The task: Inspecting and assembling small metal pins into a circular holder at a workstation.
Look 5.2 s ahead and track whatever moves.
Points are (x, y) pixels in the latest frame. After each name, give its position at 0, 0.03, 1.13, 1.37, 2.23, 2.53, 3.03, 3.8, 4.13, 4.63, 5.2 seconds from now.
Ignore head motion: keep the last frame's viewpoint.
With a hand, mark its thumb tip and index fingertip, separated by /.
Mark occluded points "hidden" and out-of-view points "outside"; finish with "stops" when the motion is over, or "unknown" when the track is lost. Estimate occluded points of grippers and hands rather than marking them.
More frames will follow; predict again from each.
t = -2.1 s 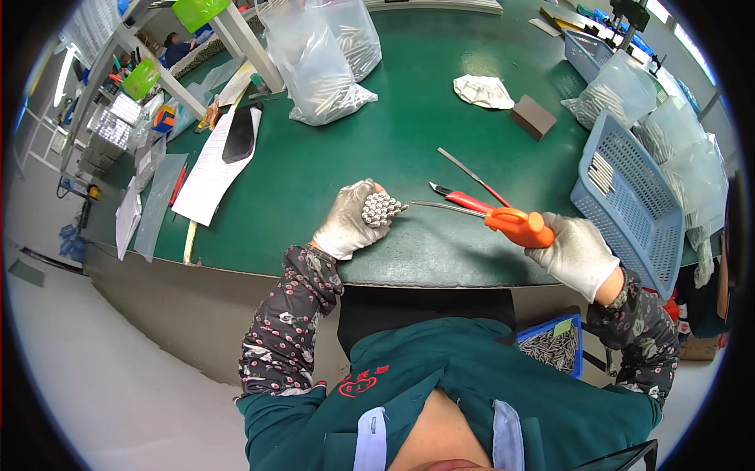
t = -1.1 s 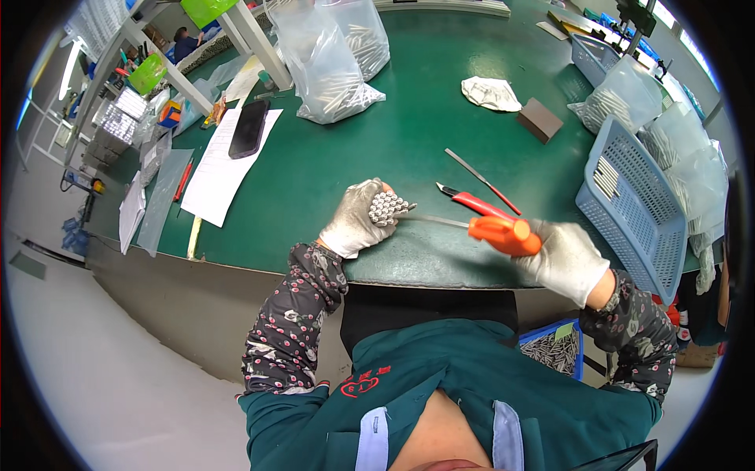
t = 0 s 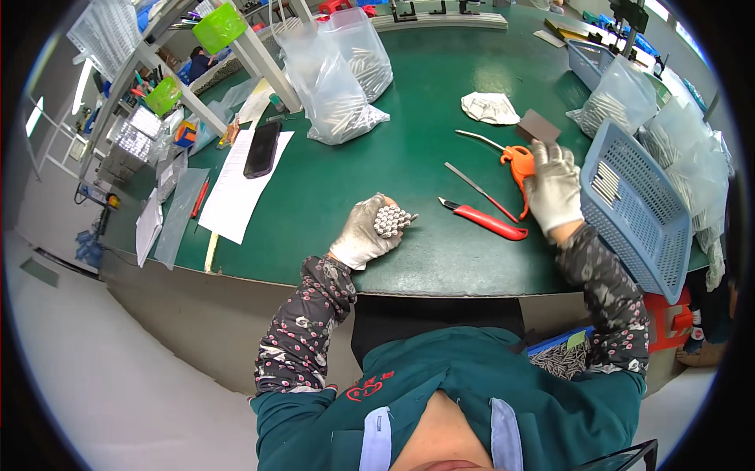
red utility knife: (485, 220) (485, 220) (485, 220) (485, 220) (485, 220) (485, 220) (485, 220) (485, 220) (485, 220) (466, 215) (427, 212)
left hand: (401, 238)/(396, 212) (401, 238)/(395, 212) (411, 234)/(400, 192) (411, 234)/(400, 191) (406, 231)/(399, 194) (410, 234)/(401, 192) (410, 229)/(398, 191) (405, 227)/(395, 185) (403, 232)/(394, 191) (407, 232)/(398, 189) (405, 231)/(395, 198)
right hand: (526, 180)/(531, 149) (521, 183)/(521, 150) (399, 215)/(401, 198) (398, 214)/(402, 195) (399, 214)/(404, 193) (401, 212)/(402, 191) (409, 209)/(408, 191) (405, 209)/(402, 198) (464, 150)/(461, 146) (473, 215)/(482, 210) (441, 210)/(435, 203)

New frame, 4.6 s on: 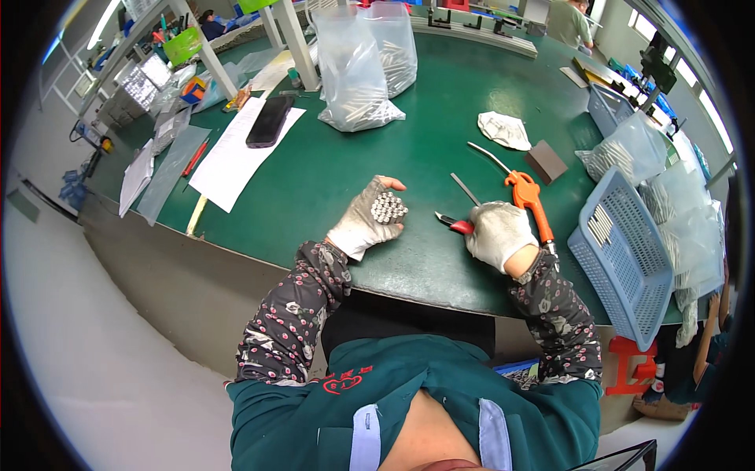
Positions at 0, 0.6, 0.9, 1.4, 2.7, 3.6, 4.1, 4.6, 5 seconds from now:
red utility knife: (468, 230) (438, 218) (432, 217) (430, 218) (431, 225) (429, 223) (429, 221) (427, 223) (425, 226)
right hand: (471, 231)/(480, 227) (445, 219)/(439, 212) (439, 218)/(434, 209) (437, 220)/(433, 211) (439, 231)/(442, 223) (439, 229)/(439, 218) (439, 226)/(436, 214) (438, 229)/(435, 216) (436, 234)/(436, 225)

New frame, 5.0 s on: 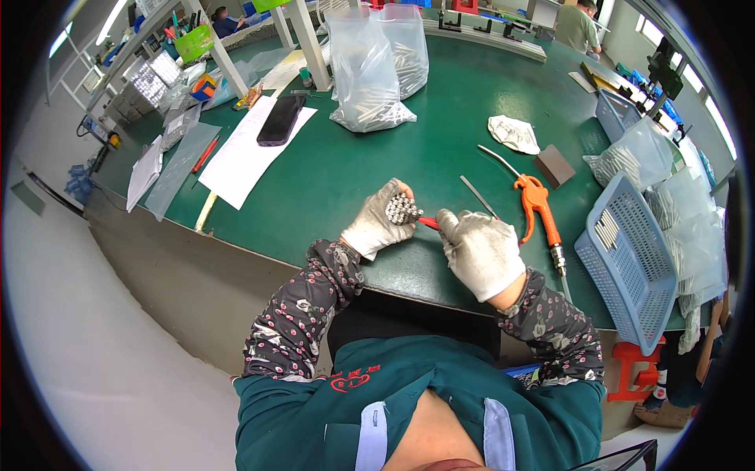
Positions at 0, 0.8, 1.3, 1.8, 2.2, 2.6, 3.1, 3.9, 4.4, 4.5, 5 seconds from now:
red utility knife: (438, 226) (460, 217) (446, 214) (480, 229) (480, 229) (480, 229) (480, 229) (459, 235) (436, 267) stops
left hand: (414, 232)/(411, 201) (413, 232)/(410, 200) (413, 236)/(411, 203) (414, 235)/(415, 178) (416, 237)/(415, 174) (414, 236)/(416, 173) (415, 238)/(423, 177) (412, 236)/(423, 184) (412, 237)/(425, 185) unknown
right hand: (448, 235)/(448, 226) (467, 228)/(468, 215) (453, 227)/(452, 205) (416, 225)/(417, 206) (417, 225)/(418, 206) (421, 225)/(419, 208) (428, 226)/(427, 213) (474, 255)/(479, 241) (446, 287)/(440, 260) stops

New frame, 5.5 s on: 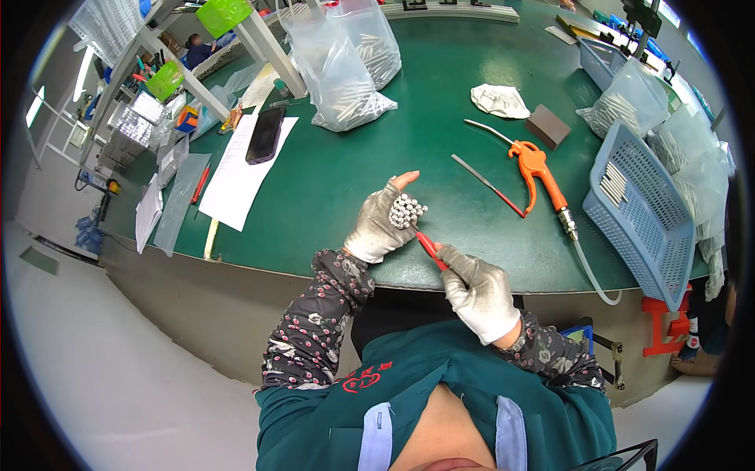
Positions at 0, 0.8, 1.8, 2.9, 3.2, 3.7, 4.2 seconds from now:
orange air blow gun: (532, 162) (532, 162) (522, 246) (501, 242) (505, 243) (515, 221) (500, 227)
red utility knife: (436, 257) (459, 221) stops
left hand: (414, 226)/(417, 175) (412, 227)/(408, 169) (411, 226)/(411, 172) (412, 226)/(406, 166) (412, 225)/(403, 163) stops
right hand: (452, 274)/(440, 249) (500, 208)/(508, 194) (523, 287)/(514, 272) (506, 275)/(510, 243) (507, 276)/(509, 241) (514, 257)/(513, 235) (504, 261)/(511, 227)

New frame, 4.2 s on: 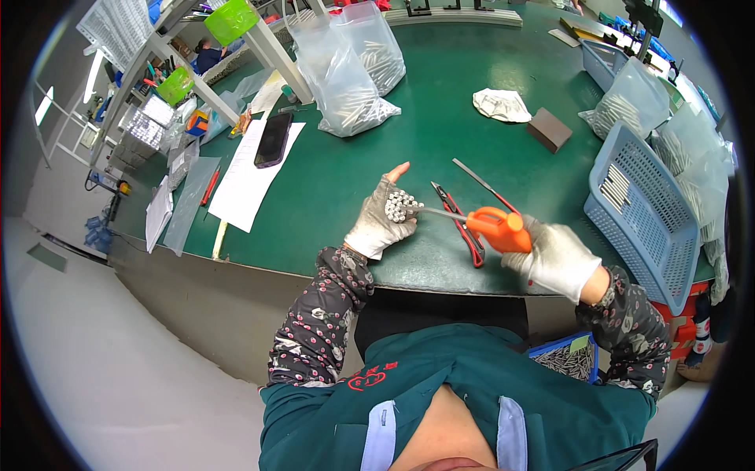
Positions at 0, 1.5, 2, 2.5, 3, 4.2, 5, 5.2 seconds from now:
bundle of small metal pins: (401, 206) (396, 206) (389, 207) (386, 203) (388, 207) (388, 207) (392, 208) (381, 214)
orange air blow gun: (499, 228) (526, 167) stops
brown sanding block: (550, 130) (550, 130) (550, 130) (550, 130) (550, 130) (547, 124) (418, 170) (395, 215)
left hand: (415, 226)/(404, 164) (415, 230)/(394, 162) (411, 230)/(398, 184) (408, 229)/(398, 188) (413, 233)/(392, 167) (412, 229)/(398, 170) (411, 228)/(402, 201) (411, 228)/(401, 201)
right hand: (503, 262)/(511, 229) (491, 198)/(488, 171) (392, 214)/(396, 196) (395, 210)/(397, 196) (396, 215)/(399, 194) (535, 139)/(549, 118) (437, 205)/(410, 172) (430, 222)/(397, 192)

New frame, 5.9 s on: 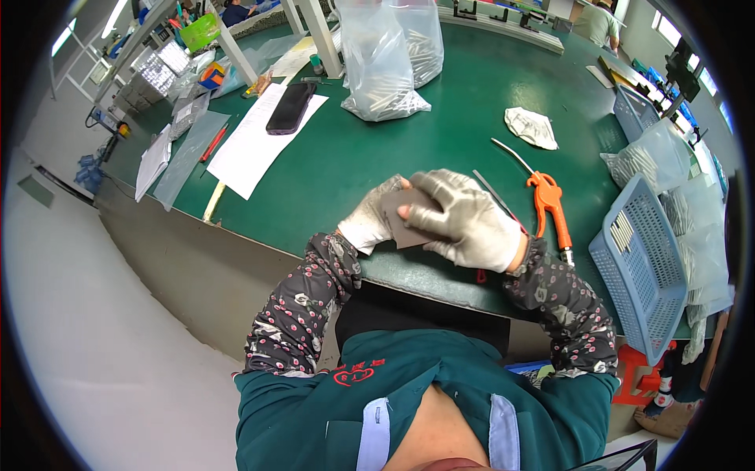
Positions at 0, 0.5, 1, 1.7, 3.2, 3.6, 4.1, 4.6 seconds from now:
brown sanding block: (409, 218) (415, 212) (462, 167) (436, 185) (460, 155) (418, 188) (471, 163) (431, 171)
left hand: (415, 227)/(416, 197) (419, 230)/(417, 196) (416, 231)/(418, 191) (420, 233)/(418, 170) (418, 230)/(418, 163) (418, 223)/(412, 150) (421, 230)/(413, 156) (423, 231)/(409, 149)
right hand: (433, 229)/(413, 190) (441, 224)/(426, 186) (457, 199)/(456, 162) (441, 204)/(444, 174) (446, 188)/(450, 163) (434, 193)/(438, 172) (468, 183)/(473, 155) (432, 183)/(440, 165)

